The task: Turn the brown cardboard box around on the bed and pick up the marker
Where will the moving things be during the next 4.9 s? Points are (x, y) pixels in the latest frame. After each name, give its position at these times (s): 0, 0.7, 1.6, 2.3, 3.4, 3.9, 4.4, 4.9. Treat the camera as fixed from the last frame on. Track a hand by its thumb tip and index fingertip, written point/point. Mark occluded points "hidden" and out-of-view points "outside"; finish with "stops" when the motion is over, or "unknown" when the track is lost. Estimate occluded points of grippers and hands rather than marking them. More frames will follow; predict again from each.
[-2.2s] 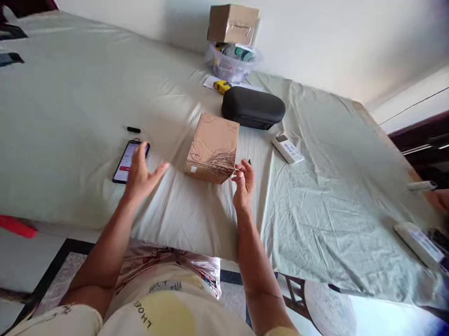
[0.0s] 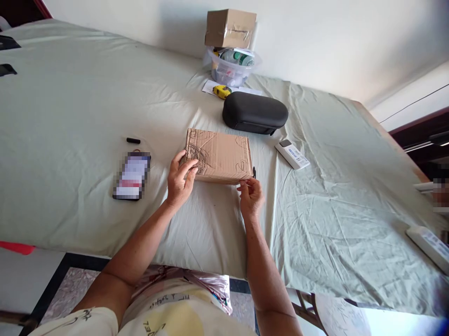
brown cardboard box with marker scribbles: (219, 157) (237, 153) (233, 146) (204, 159) (222, 160) stops
left hand: (194, 168)/(196, 162) (197, 172)/(199, 167) (205, 177)/(203, 180) unknown
right hand: (242, 180)/(242, 180) (262, 184)/(278, 170) (235, 185)/(237, 173) (248, 183)/(246, 182) (254, 183)/(251, 184) (246, 185)/(244, 182) (243, 186)/(240, 179) (229, 188)/(225, 176)

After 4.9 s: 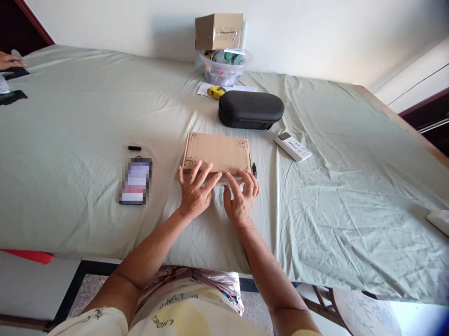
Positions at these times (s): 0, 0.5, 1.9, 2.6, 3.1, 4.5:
left hand: (210, 184)/(221, 173) (207, 181)/(216, 172) (211, 187)/(213, 173) (203, 178)/(207, 174) (200, 176)/(198, 171) (202, 175)/(203, 176)
right hand: (229, 186)/(223, 174) (247, 183)/(245, 172) (243, 184)/(237, 174) (243, 179)/(242, 175) (241, 179)/(238, 176) (230, 185)/(232, 172)

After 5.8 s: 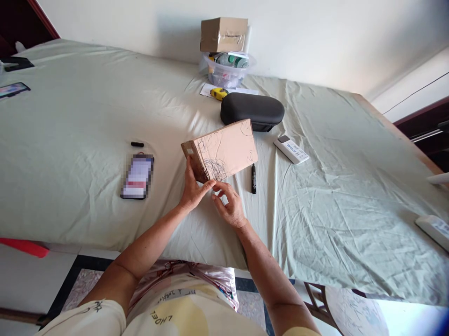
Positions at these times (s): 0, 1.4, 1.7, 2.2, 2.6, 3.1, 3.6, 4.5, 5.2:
brown cardboard box with marker scribbles: (221, 152) (223, 153) (221, 153) (220, 156) (220, 157) (217, 156) (212, 158) (226, 156) (223, 159)
right hand: (214, 195)/(211, 183) (221, 190)/(215, 177) (243, 180)/(242, 168) (249, 177)/(251, 172) (249, 177)/(251, 171) (243, 176)/(243, 174) (237, 178)/(233, 177) (248, 179)/(257, 172) (233, 180)/(251, 170)

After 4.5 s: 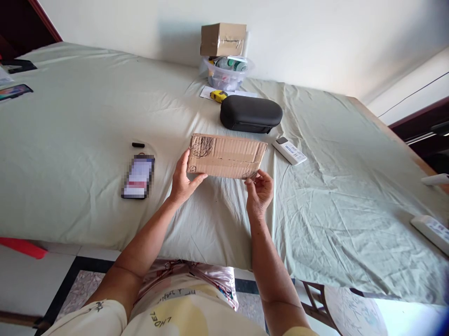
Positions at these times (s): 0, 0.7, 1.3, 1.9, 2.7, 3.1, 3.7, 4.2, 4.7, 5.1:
left hand: (207, 174)/(188, 149) (215, 179)/(184, 152) (193, 165)/(184, 152) (199, 172)/(184, 159) (212, 183)/(184, 157) (210, 175)/(184, 154) (192, 169)/(187, 158) (189, 165)/(189, 163) (189, 170)/(189, 166) (191, 171)/(189, 167)
right hand: (247, 179)/(256, 172) (232, 181)/(250, 171) (246, 178)/(248, 173) (235, 183)/(239, 175) (220, 184)/(250, 171) (235, 181)/(247, 169) (251, 179)/(253, 169) (251, 178)/(250, 172) (244, 179)/(244, 174) (237, 182)/(239, 181)

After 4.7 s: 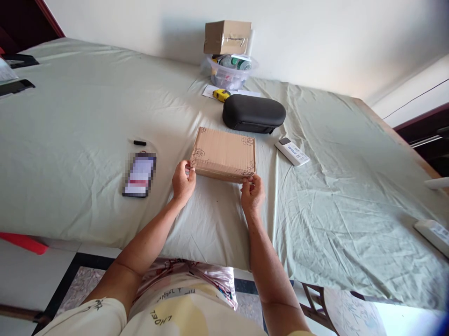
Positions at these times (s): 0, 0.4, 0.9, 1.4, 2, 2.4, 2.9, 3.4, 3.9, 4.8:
brown cardboard box with marker scribbles: (223, 155) (222, 155) (223, 155) (223, 156) (225, 156) (221, 156) (216, 161) (223, 158) (224, 153) (216, 156)
left hand: (191, 169)/(190, 165) (193, 171)/(191, 166) (195, 170)/(191, 164) (210, 173)/(186, 155) (217, 180)/(189, 158) (215, 177)/(181, 152) (194, 165)/(181, 157) (189, 160)/(187, 161) (188, 160)/(188, 154) (219, 185)/(225, 167)
right hand: (246, 179)/(246, 174) (239, 182)/(241, 181) (240, 184)/(243, 179) (237, 180)/(254, 168) (226, 178)/(260, 167) (237, 178)/(257, 167) (244, 181)/(251, 167) (256, 179)/(254, 171) (252, 178)/(258, 164) (241, 180)/(245, 169)

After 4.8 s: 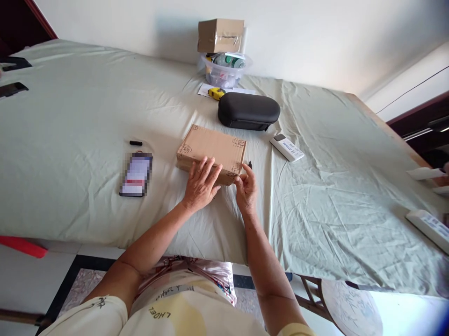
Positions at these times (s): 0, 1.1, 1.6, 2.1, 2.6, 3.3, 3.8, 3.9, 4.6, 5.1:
left hand: (216, 183)/(221, 165) (219, 183)/(210, 165) (206, 176)/(208, 162) (198, 170)/(201, 159) (198, 169)/(199, 158) (198, 168)/(199, 158) (197, 170)/(189, 156) (198, 172)/(193, 163) (211, 178)/(191, 160) (205, 178)/(190, 160)
right hand: (237, 176)/(240, 165) (213, 190)/(213, 192) (208, 191)/(204, 176) (229, 181)/(229, 165) (232, 180)/(239, 162) (233, 181)/(232, 172) (227, 183)/(228, 178) (227, 183)/(228, 178) (219, 180)/(231, 178) (226, 178)/(229, 179)

